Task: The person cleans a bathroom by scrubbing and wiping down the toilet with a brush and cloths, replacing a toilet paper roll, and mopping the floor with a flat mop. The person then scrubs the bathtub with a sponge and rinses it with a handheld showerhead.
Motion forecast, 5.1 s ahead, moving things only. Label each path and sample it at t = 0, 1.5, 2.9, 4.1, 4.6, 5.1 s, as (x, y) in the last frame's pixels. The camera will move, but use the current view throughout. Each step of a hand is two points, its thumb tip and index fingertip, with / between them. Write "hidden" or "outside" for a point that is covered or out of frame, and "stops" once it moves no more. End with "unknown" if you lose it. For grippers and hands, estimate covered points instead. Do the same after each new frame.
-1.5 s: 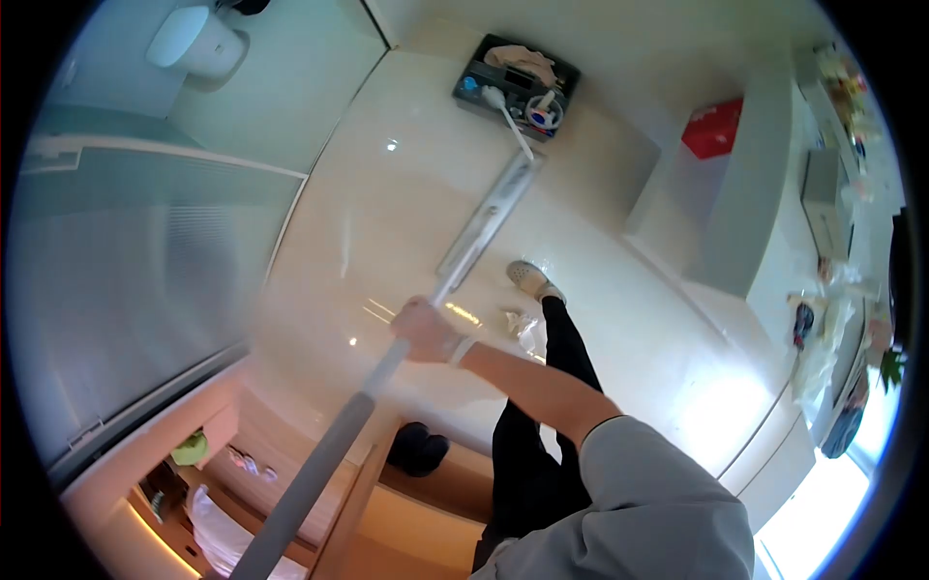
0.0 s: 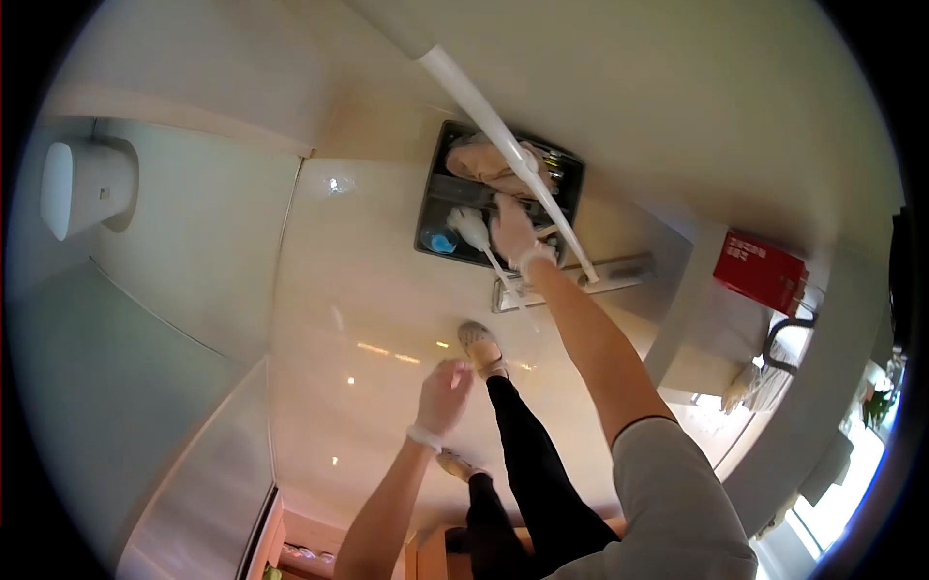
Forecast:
beige shaggy scrubber with white handle: (530, 167) (495, 218) (620, 486) (698, 553) (718, 539) (734, 529)
left hand: (468, 371)/(468, 366) (457, 194)/(455, 186) (428, 554)/(422, 548) (758, 498)/(755, 493) (764, 493)/(764, 491) (801, 480)/(800, 478)
right hand: (498, 217)/(502, 199) (511, 233)/(515, 230) (598, 501)/(605, 482) (693, 551)/(694, 550) (717, 536)/(716, 534) (733, 524)/(733, 523)

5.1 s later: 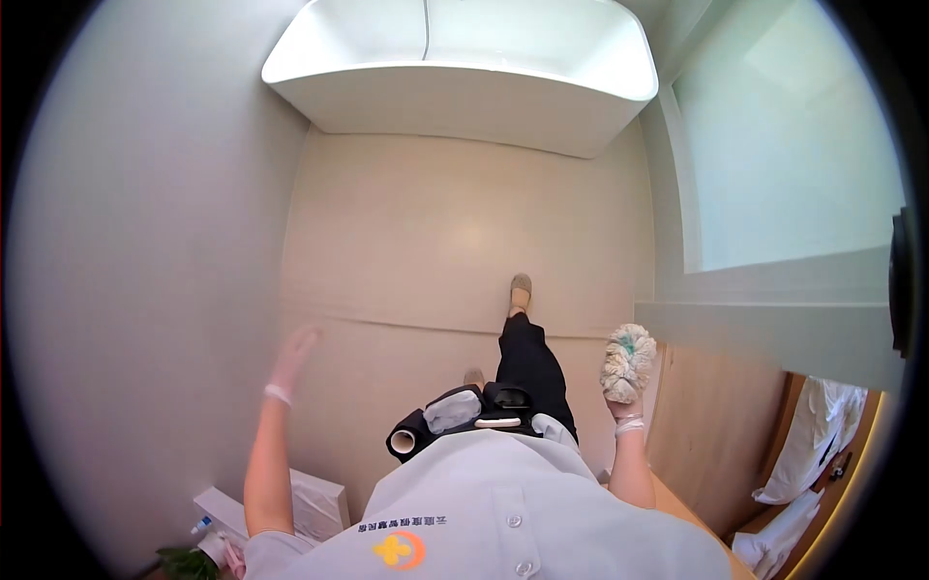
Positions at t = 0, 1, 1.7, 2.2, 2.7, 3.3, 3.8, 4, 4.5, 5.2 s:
beige shaggy scrubber with white handle: (627, 362) (538, 98) (507, 70) (507, 73) (461, 83) (487, 79) (493, 72) (498, 72) (488, 79) (475, 68)
left hand: (307, 354)/(313, 350) (382, 64)/(380, 63) (402, 45)/(397, 54) (406, 50)/(405, 57) (350, 54)/(351, 56) (346, 62)/(348, 64) stops
right hand: (602, 382)/(609, 363) (544, 93)/(546, 99) (506, 70)/(508, 63) (500, 76)/(503, 71) (469, 71)/(473, 76) (491, 78)/(497, 77) (489, 76)/(491, 70) (494, 77)/(497, 74) (488, 81)/(492, 79) (476, 62)/(482, 68)

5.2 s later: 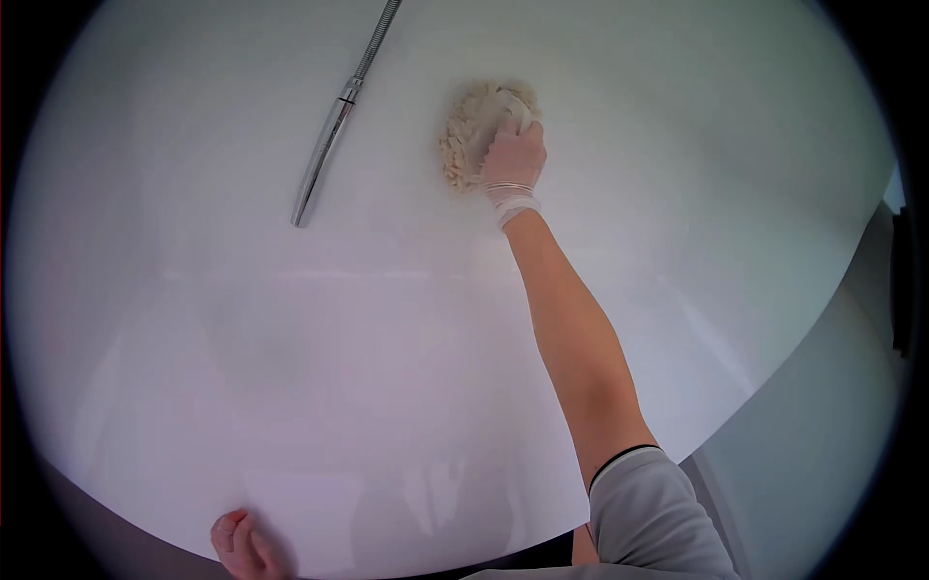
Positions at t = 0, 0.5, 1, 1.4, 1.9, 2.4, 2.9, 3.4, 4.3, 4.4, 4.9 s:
beige shaggy scrubber with white handle: (486, 132) (452, 176) (445, 98) (624, 223) (679, 215) (719, 210) (668, 259) (646, 285) (532, 383) (379, 394) (501, 292)
chrome handheld showerhead: (324, 158) (324, 158) (324, 158) (324, 158) (324, 158) (324, 158) (321, 141) (194, 290) (205, 343) (217, 347) (238, 358)
left hand: (252, 534)/(246, 516) (258, 538)/(250, 519) (258, 536)/(253, 522) (274, 542)/(264, 526) unknown
right hand: (493, 119)/(504, 129) (473, 153)/(476, 160) (433, 114)/(439, 98) (626, 221)/(625, 228) unknown

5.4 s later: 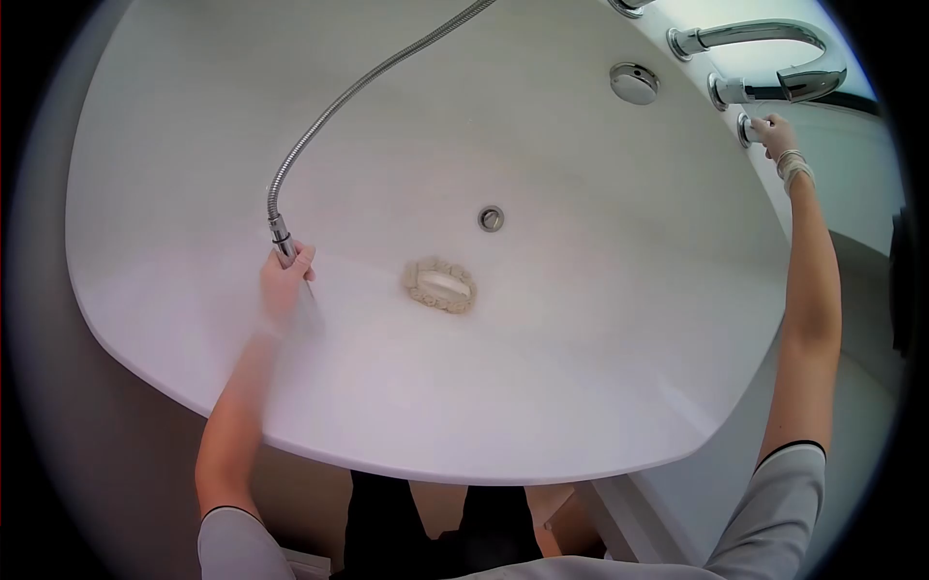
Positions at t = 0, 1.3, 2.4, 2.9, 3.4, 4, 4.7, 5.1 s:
beige shaggy scrubber with white handle: (440, 286) (494, 192) (362, 238) (383, 250) (380, 273) (416, 328) (478, 371) (399, 391)
chrome handheld showerhead: (292, 265) (234, 291) (236, 276) (296, 278) (314, 306) (258, 248) (274, 284) (287, 286)
left hand: (310, 248)/(305, 256) (246, 261)/(242, 275) (248, 265)/(241, 269) (308, 274)/(297, 282) (335, 292)/(329, 308) (279, 240)/(263, 254) (300, 282)/(282, 280) (310, 291)/(296, 287)
right hand: (752, 117)/(758, 123) (505, 183)/(506, 193) (370, 243)/(374, 234) (390, 254)/(397, 248) (372, 265)/(377, 269) (420, 320)/(427, 327) (475, 358)/(473, 362) (395, 385)/(394, 374)

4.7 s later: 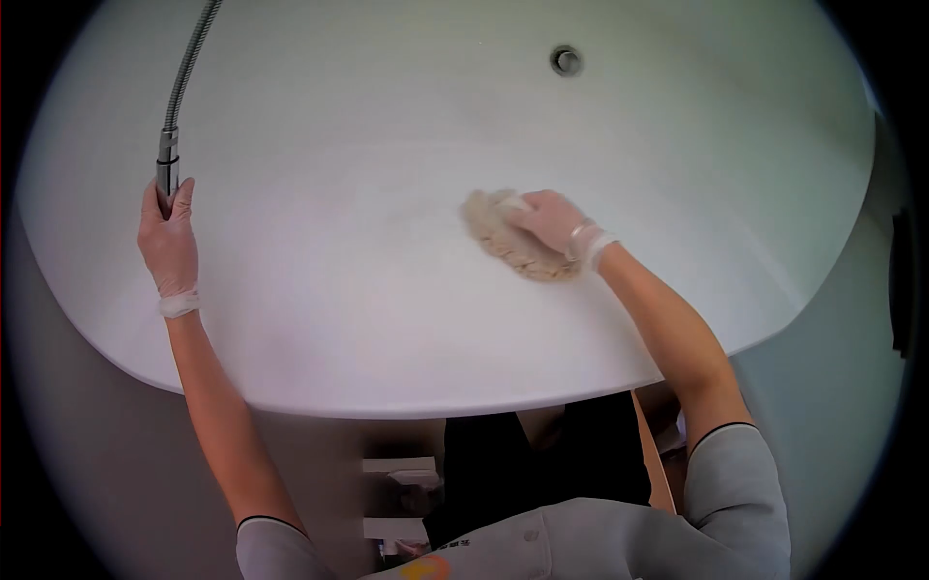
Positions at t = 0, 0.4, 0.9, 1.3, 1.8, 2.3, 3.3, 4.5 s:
beige shaggy scrubber with white handle: (518, 236) (395, 286) (210, 3) outside (330, 141) outside hidden (491, 124)
chrome handheld showerhead: (167, 199) (166, 199) (130, 165) (178, 142) (209, 148) (228, 142) (333, 141) (300, 154)
left hand: (187, 180)/(175, 188) (189, 187)/(174, 190) (153, 145)/(124, 141) (215, 97)/(183, 94) (233, 122)/(210, 118) (254, 128)/(230, 113) (353, 131)/(332, 129) (322, 131)/(301, 136)
right hand: (514, 215)/(515, 221) (384, 280)/(389, 262) outside outside (317, 126)/(335, 120) outside unknown

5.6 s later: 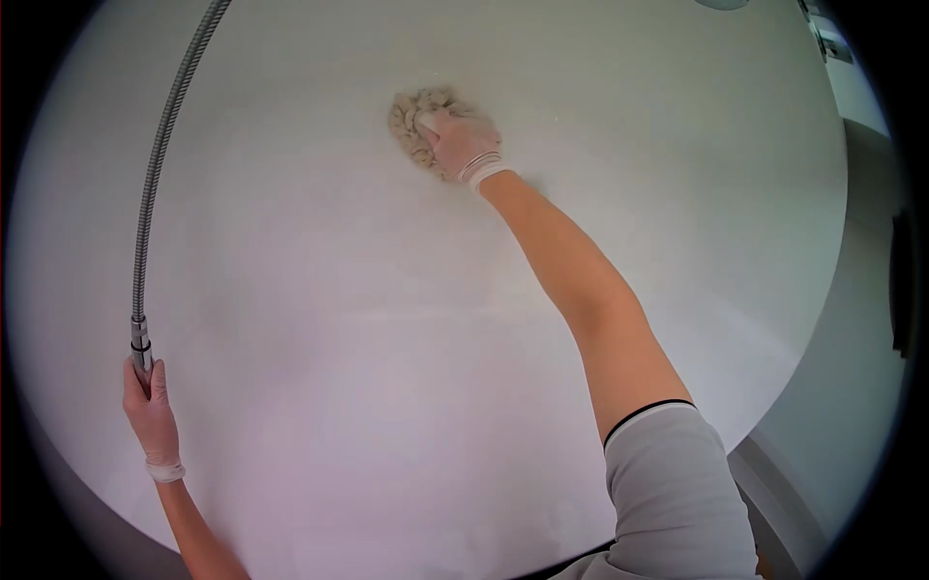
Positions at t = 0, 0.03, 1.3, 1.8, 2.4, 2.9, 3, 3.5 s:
beige shaggy scrubber with white handle: (436, 130) (471, 121) (485, 252) (670, 369) (664, 485) (630, 21) (495, 227) outside
chrome handheld showerhead: (145, 378) (145, 380) (148, 401) (121, 418) (133, 420) (137, 414) (139, 400) (117, 402)
left hand: (153, 363)/(152, 372) (155, 363)/(155, 373) (133, 364)/(140, 374) (102, 375)/(118, 393) (113, 381)/(123, 391) (113, 380)/(130, 390) (117, 369)/(132, 378) (96, 368)/(109, 382)
right hand: (426, 132)/(440, 128) (459, 120)/(474, 119) (443, 249)/(451, 247) (651, 332)/(656, 343) (657, 464)/(664, 459) (551, 24)/(559, 17) (448, 242)/(458, 217) outside

